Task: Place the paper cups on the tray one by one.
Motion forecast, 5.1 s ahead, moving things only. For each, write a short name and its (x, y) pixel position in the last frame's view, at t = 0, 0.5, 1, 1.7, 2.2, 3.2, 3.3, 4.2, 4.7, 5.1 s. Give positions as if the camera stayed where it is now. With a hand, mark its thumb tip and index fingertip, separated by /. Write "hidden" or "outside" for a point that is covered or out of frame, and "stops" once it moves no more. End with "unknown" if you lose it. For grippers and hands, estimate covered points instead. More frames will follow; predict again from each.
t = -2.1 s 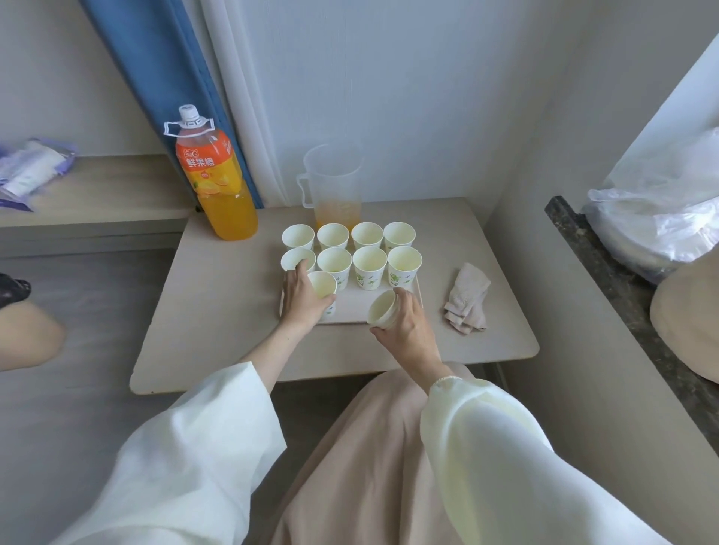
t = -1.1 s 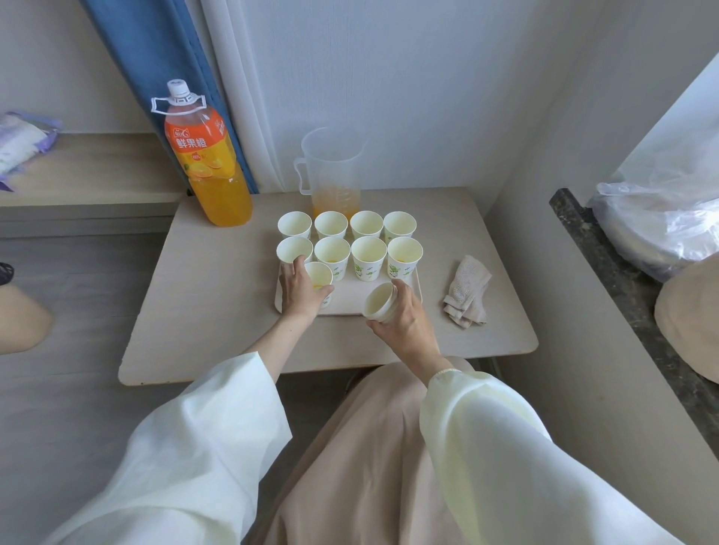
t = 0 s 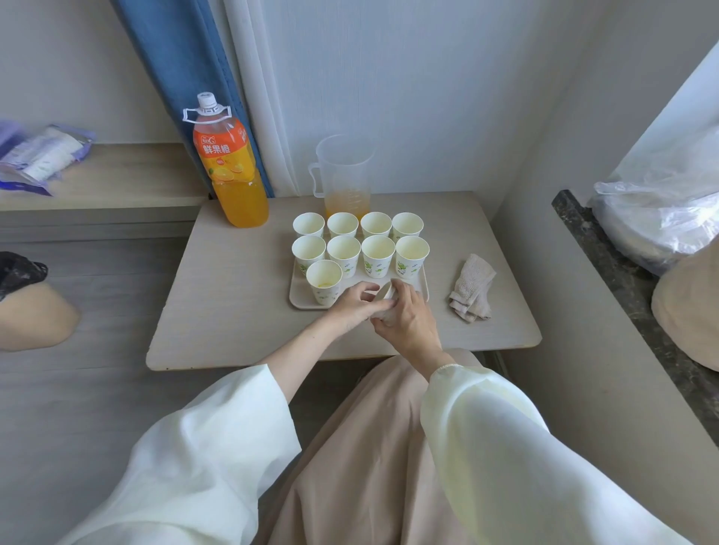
white paper cup with green print: (383, 293) (383, 295) (372, 272) stops
white paper cup with green print: hidden hidden hidden hidden hidden hidden hidden (405, 293) (402, 270) (401, 278)
stack of white paper cups: (391, 301) (399, 306) (413, 301) (415, 299) (415, 300) (412, 303) (412, 303) (418, 307) (449, 300) (453, 296)
left hand: (398, 300)/(383, 289) (385, 281)/(370, 279) (381, 281)/(364, 248) (380, 286)/(359, 256) (379, 290)/(360, 257) (377, 289)/(358, 257) (377, 289)/(359, 257) (417, 294)/(400, 284) (419, 279)/(398, 246) (417, 288)/(400, 255)
right hand: (373, 318)/(391, 286) (387, 324)/(401, 289) (404, 317)/(423, 283) (402, 313)/(424, 283) (402, 311)/(427, 278) (399, 315)/(424, 280) (400, 316)/(424, 280) (404, 322)/(420, 286) (432, 307)/(458, 273) (430, 304)/(463, 269)

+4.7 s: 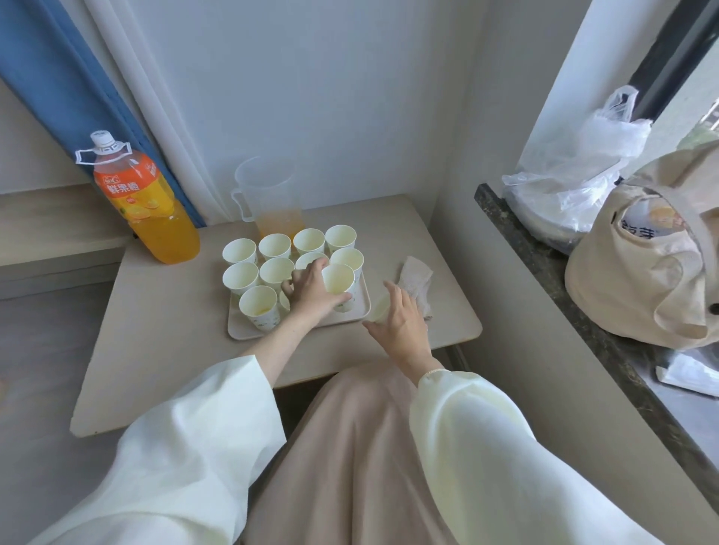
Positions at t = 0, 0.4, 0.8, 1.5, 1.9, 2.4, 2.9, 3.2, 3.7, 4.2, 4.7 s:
stack of white paper cups: (381, 309) (384, 306) (383, 306) (384, 309) (381, 309) (381, 292) (387, 232) (383, 211) (384, 215) stops
left hand: (352, 292)/(328, 262) (354, 300)/(333, 270) (353, 301)/(332, 271) (352, 305)/(330, 271) (360, 290)/(341, 271) (396, 307)/(382, 278) (392, 229)/(378, 204) (388, 210)/(375, 188) (393, 217)/(374, 193) (343, 230)/(338, 231) (295, 322)/(293, 336)
right hand: (366, 318)/(388, 280) (365, 316)/(393, 276) (365, 317)/(393, 277) (366, 320)/(391, 280) (364, 323)/(391, 277) (365, 307)/(391, 262) (410, 265)/(413, 253) (397, 251)/(401, 235) (394, 256)/(397, 233) (382, 278)/(384, 265) (332, 347)/(335, 336)

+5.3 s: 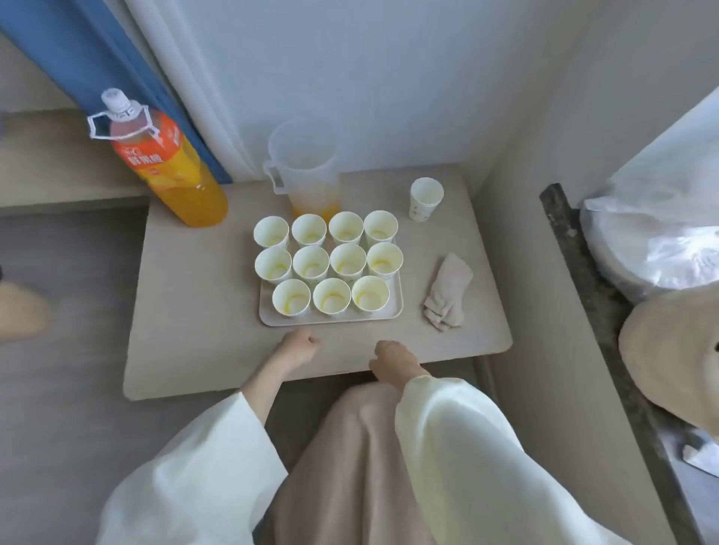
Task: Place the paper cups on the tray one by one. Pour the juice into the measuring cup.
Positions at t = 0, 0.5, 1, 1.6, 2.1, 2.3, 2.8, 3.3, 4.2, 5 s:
large orange juice bottle: (166, 164) (166, 164) (166, 164) (172, 167) (176, 180) (177, 177) (187, 177) (174, 173) (176, 164) (172, 159)
white bottle cap: (113, 99) (113, 99) (113, 99) hidden hidden hidden hidden hidden hidden (74, 70)
left hand: (311, 344)/(310, 346) (281, 257)/(268, 262) (126, 193)/(120, 202) (103, 113)/(116, 93) (123, 99)/(128, 92) (123, 99)/(126, 95) (121, 82)/(133, 102) (111, 88)/(125, 82) (117, 71)/(103, 88) (90, 76)/(86, 91)
right hand: (381, 359)/(380, 352) (427, 279)/(419, 273) (251, 189)/(255, 194) (123, 136)/(144, 100) (133, 133)/(148, 109) (132, 131)/(143, 104) (145, 124)/(151, 112) (135, 134)/(153, 108) stops

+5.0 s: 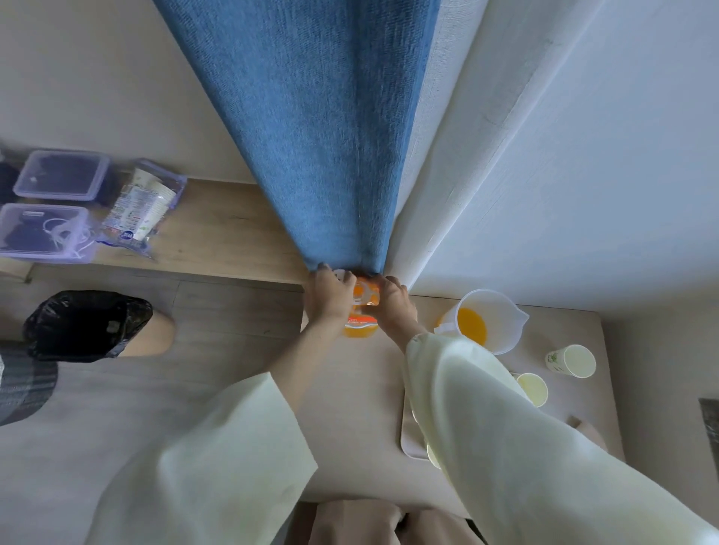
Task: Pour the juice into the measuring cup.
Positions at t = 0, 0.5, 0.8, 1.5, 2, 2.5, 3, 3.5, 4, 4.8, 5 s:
large orange juice bottle: (361, 303) (358, 307) (358, 307) (358, 307) (357, 308) (361, 320) (392, 359) (437, 351) (476, 357) (436, 375) (425, 374)
white bottle cap: (339, 275) (342, 335) (343, 361) (342, 368) (342, 368) (342, 368) (342, 368) (342, 368) (342, 368) hidden hidden
left hand: (344, 272)/(335, 280) (328, 356)/(314, 356) (349, 365)/(342, 357) (342, 391)/(327, 379) (349, 379)/(344, 381) (334, 366)/(327, 365) (381, 391)/(342, 333) (461, 392)/(412, 321) (485, 404)/(439, 316) (474, 404)/(438, 323) (476, 399)/(440, 324)
right hand: (357, 309)/(368, 277) (383, 358)/(392, 345) (372, 381)/(376, 368) (388, 373)/(384, 353) (347, 334)/(348, 319) (334, 292)/(347, 298) (360, 300)/(389, 337) (405, 329)/(491, 348) (514, 258)/(546, 345) (504, 315)/(502, 319) (485, 347)/(490, 319)

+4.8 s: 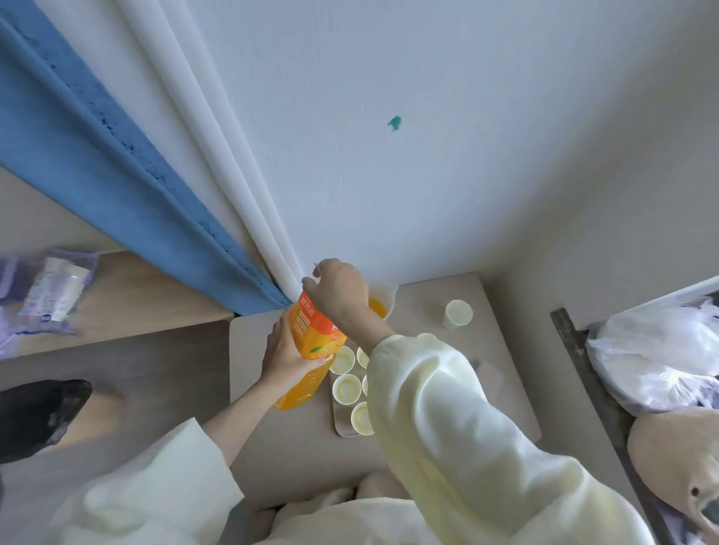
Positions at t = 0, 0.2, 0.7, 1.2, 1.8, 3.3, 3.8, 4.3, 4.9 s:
large orange juice bottle: (310, 346) (308, 350) (306, 350) (305, 358) (306, 362) stops
left hand: (334, 356)/(297, 304) (339, 353)/(305, 306) (332, 363)/(303, 317) (326, 371)/(302, 325) (319, 377)/(301, 328) stops
right hand: (314, 278)/(320, 283) (326, 309)/(329, 289) (321, 331)/(337, 300) (329, 330)/(342, 306) (333, 327)/(346, 304) stops

